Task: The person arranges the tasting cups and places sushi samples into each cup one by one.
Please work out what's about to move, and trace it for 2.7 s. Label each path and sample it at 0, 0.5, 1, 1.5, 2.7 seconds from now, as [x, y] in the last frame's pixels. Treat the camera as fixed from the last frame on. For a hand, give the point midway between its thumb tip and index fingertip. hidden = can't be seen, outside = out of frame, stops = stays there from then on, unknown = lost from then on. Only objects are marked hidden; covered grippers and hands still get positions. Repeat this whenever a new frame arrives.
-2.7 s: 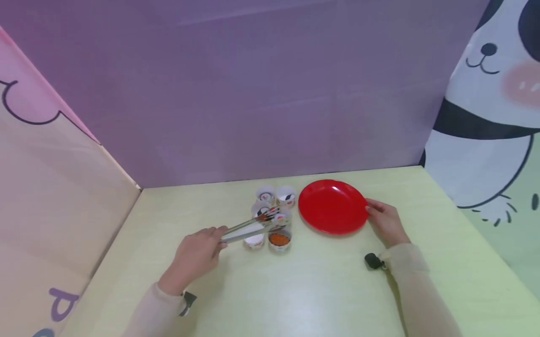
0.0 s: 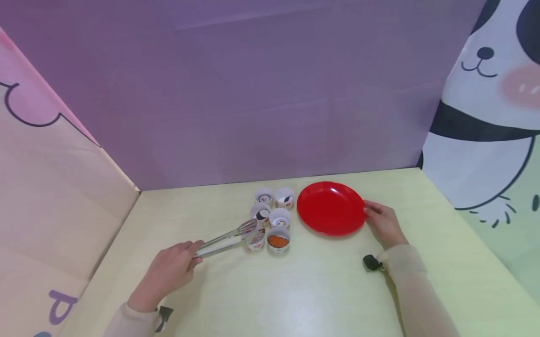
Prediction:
metal tongs: [225, 242] [228, 239] [215, 215] [214, 213] [229, 232]
left hand: [204, 251] [205, 249] [197, 231] [202, 230] [226, 250]

